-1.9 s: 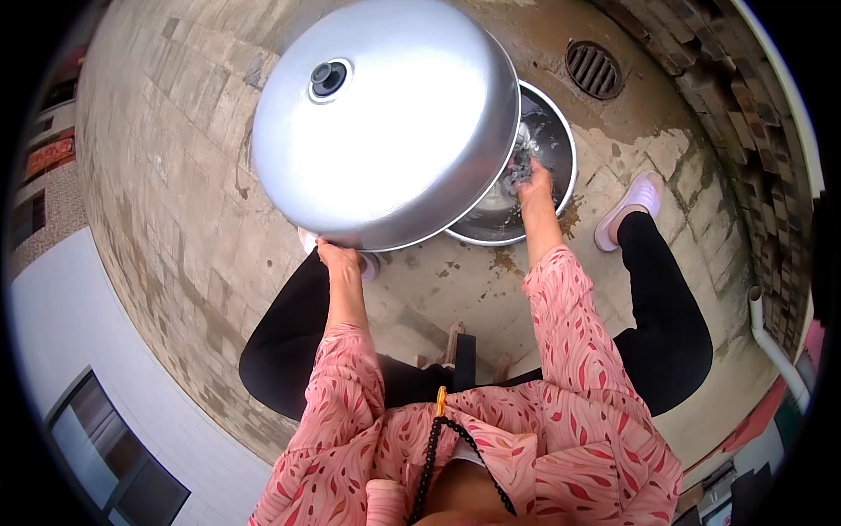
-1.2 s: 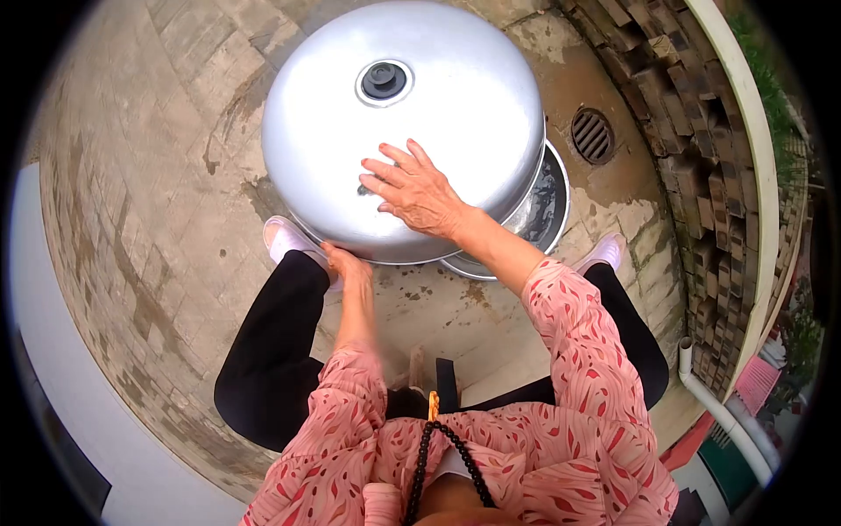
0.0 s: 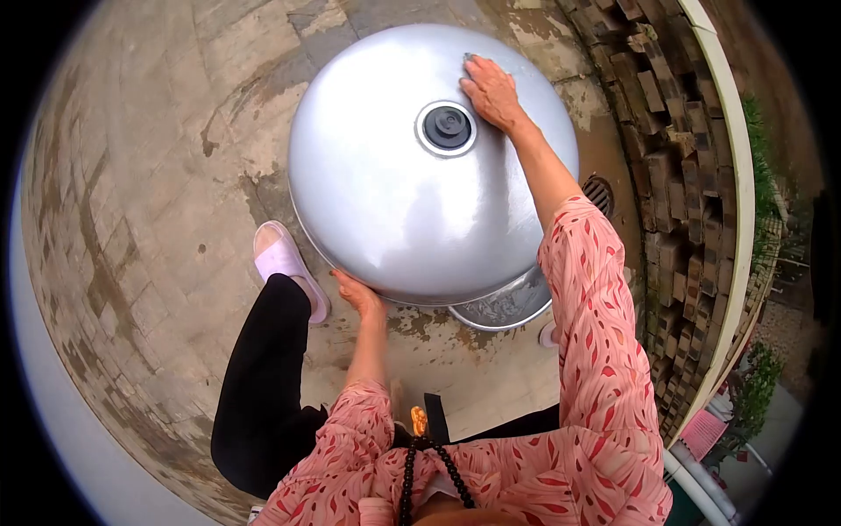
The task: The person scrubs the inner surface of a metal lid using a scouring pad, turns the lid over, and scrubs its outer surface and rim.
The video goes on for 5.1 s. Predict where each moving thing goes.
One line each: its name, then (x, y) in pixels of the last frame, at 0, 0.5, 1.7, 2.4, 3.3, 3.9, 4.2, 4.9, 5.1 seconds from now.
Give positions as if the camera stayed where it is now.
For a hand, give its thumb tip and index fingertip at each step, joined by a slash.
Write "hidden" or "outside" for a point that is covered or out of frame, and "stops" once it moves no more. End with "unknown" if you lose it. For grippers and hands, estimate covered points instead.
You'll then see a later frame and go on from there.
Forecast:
large domed metal lid with black knob: (432, 163) (422, 164) (438, 185) (433, 175) (423, 182) (441, 183) (443, 181) (428, 188) (428, 186)
gray scouring pad: (472, 64) (329, 70) hidden (403, 163) (345, 263) (352, 227) (378, 223) (356, 212) (354, 224)
left hand: (327, 270)/(352, 263) (337, 273)/(362, 266) (346, 269)/(358, 260) (372, 274)/(392, 262) (375, 278)/(390, 261) (375, 264)/(393, 247) (381, 262)/(402, 250) (374, 268)/(398, 256) (375, 267)/(400, 256)
right hand: (460, 82)/(464, 65) (320, 101)/(325, 81) (537, 259)/(544, 251) (401, 171)/(396, 135) (371, 284)/(352, 269) (361, 261)/(340, 248) (380, 254)/(361, 245) (361, 223)/(359, 202) (370, 234)/(351, 217)

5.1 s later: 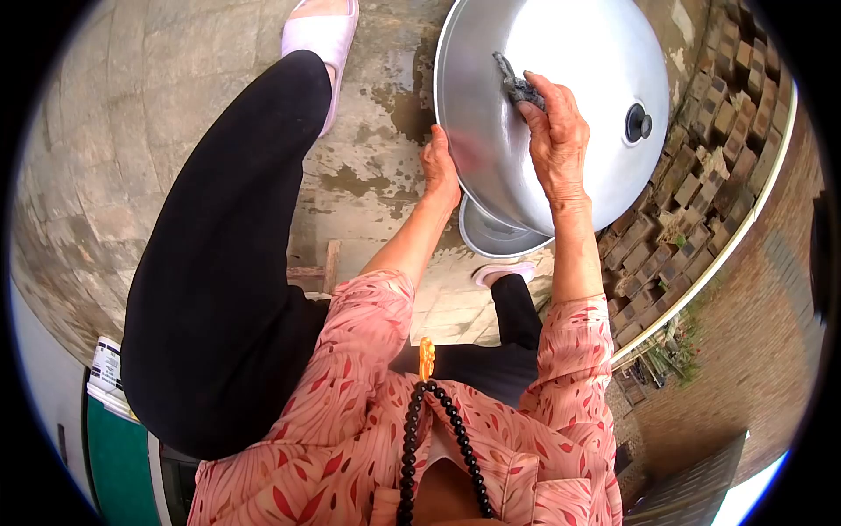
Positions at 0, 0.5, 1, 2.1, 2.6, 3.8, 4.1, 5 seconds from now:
large domed metal lid with black knob: (552, 105) (549, 106) (543, 104) (539, 101) (537, 100) (541, 116) (543, 137) (534, 153)
gray scouring pad: (519, 87) (508, 57) (467, 105) (472, 46) (457, 80) (535, 199) (524, 190) (522, 182)
left hand: (431, 122)/(457, 131) (437, 123)/(458, 128) (428, 115)/(449, 124) (426, 114)/(444, 124) (422, 112)/(441, 121) (430, 117)/(450, 127) (433, 123)/(451, 128) (441, 136)/(458, 138)
right hand: (522, 110)/(529, 81) (519, 53)/(522, 46) (481, 107)/(473, 96) (483, 49)/(480, 42) (469, 87)/(462, 81) (545, 205)/(549, 196) (527, 199)/(539, 196) (530, 189)/(537, 183)

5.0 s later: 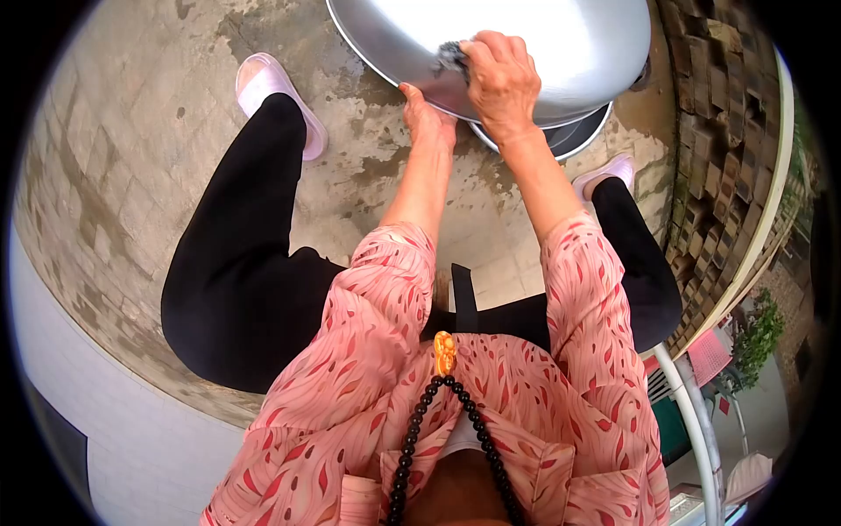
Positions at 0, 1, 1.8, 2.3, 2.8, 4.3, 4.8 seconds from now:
large domed metal lid with black knob: (493, 33) (474, 23) (472, 12) (473, 22) (476, 23) outside outside
gray scouring pad: (453, 58) (604, 116) (582, 76) (586, 68) (592, 72) (565, 101) (585, 85)
left hand: (397, 83)/(422, 74) (358, 71)/(388, 62) (364, 54)/(400, 42) (392, 55)/(421, 47) (395, 52)/(426, 43) (298, 58)/(310, 54) (320, 77)/(323, 76)
right hand: (472, 58)/(465, 47) (601, 115)/(602, 116) (576, 82)/(592, 77) (592, 80)/(601, 76) (593, 75)/(601, 72) (565, 100)/(564, 97) (580, 86)/(588, 78)

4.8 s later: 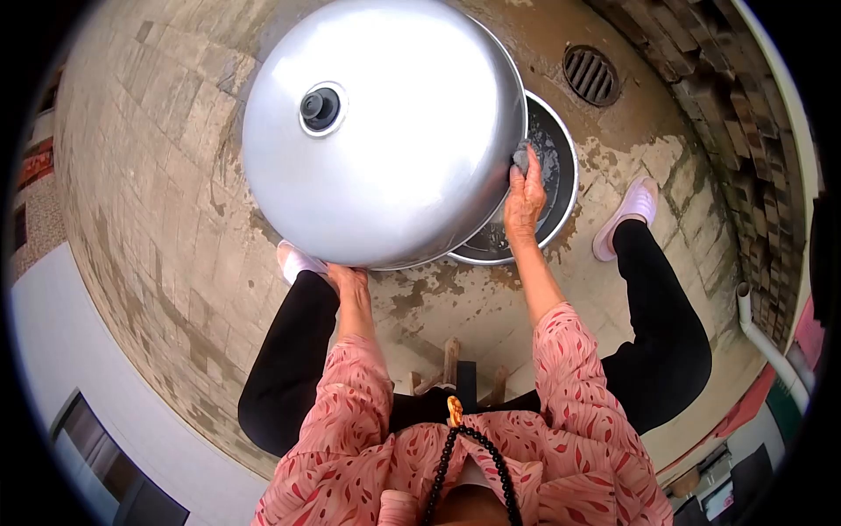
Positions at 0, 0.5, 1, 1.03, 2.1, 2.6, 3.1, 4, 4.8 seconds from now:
large domed metal lid with black knob: (384, 131) (382, 127) (363, 133) (362, 134) (294, 155) (296, 165) (250, 191) (187, 394) (187, 427)
gray scouring pad: (522, 159) (357, 82) (539, 101) (540, 103) (540, 181) (383, 4) outside (30, 251) hidden
left hand: (330, 247)/(333, 246) (324, 249)/(339, 239) (277, 246)/(292, 238) (270, 247)/(286, 239) (128, 310)/(145, 293) (123, 319)/(148, 301) (119, 328)/(140, 305) (124, 366)/(150, 361) (125, 376)/(149, 377)
right hand: (515, 166)/(524, 148) (375, 79)/(355, 73) (538, 96)/(544, 101) (537, 100)/(540, 105) (541, 179)/(551, 172) (368, 44)/outside outside unknown

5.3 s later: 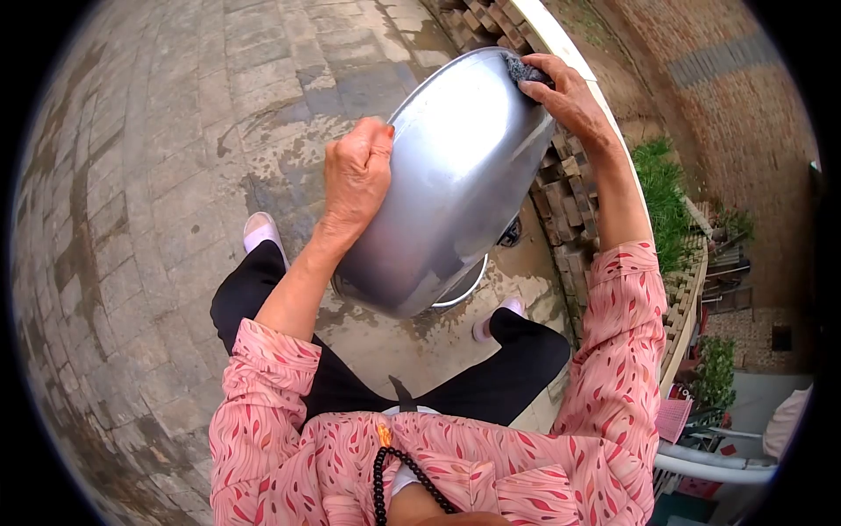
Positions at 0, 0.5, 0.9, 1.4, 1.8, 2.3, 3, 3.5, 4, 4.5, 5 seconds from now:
large domed metal lid with black knob: (444, 181) (440, 187) (443, 191) (438, 197) (448, 193) (442, 190) (442, 203) (447, 207) (443, 207) stops
gray scouring pad: (524, 71) (491, 71) (497, 58) (441, 103) (495, 71) (438, 111) (436, 145) (512, 132) (438, 217) (491, 156) (457, 180)
left hand: (389, 125)/(380, 145) (399, 136)/(394, 149) (403, 135)/(397, 145) (399, 134)/(393, 143) (407, 135)/(404, 143) (383, 153)/(379, 174) (399, 152)/(398, 169) (398, 155)/(394, 174) (389, 149)/(387, 170) (392, 152)/(387, 174) (384, 144)/(381, 168)
right hand: (530, 74)/(525, 60) (480, 60)/(487, 57) (490, 53)/(495, 55) (437, 88)/(444, 82) (486, 59)/(491, 56) (430, 120)/(434, 103) (438, 156)/(440, 144) (511, 129)/(517, 118) (442, 238)/(433, 228) (490, 159)/(493, 148) (458, 196)/(456, 185)

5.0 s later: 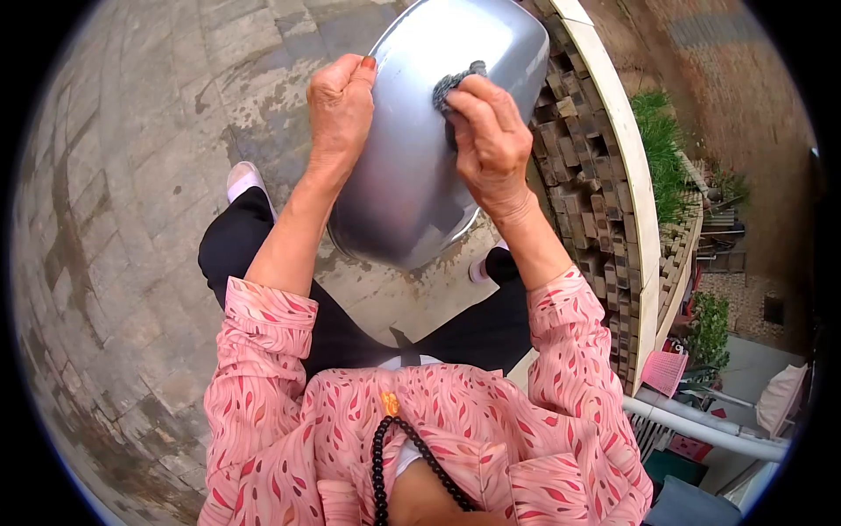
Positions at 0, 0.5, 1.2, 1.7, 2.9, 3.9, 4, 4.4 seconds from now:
large domed metal lid with black knob: (436, 129) (442, 126) (440, 126) (436, 133) (441, 142) (436, 132) (426, 136) (421, 144)
gray scouring pad: (455, 91) (419, 158) (489, 53) (463, 96) (450, 117) (394, 99) (434, 60) (383, 126)
left hand: (371, 60)/(368, 86) (378, 62)/(376, 85) (382, 82)/(388, 90) (395, 55)/(407, 59) (397, 65)/(408, 70) (346, 27)/(417, 63) (340, 27)/(416, 66) (345, 24)/(429, 63)
right hand: (456, 109)/(455, 94) (431, 180)/(423, 171) (484, 61)/(494, 48) (463, 113)/(462, 100) (457, 132)/(455, 120) (402, 123)/(402, 118) (443, 68)/(446, 57) (393, 148)/(394, 146)

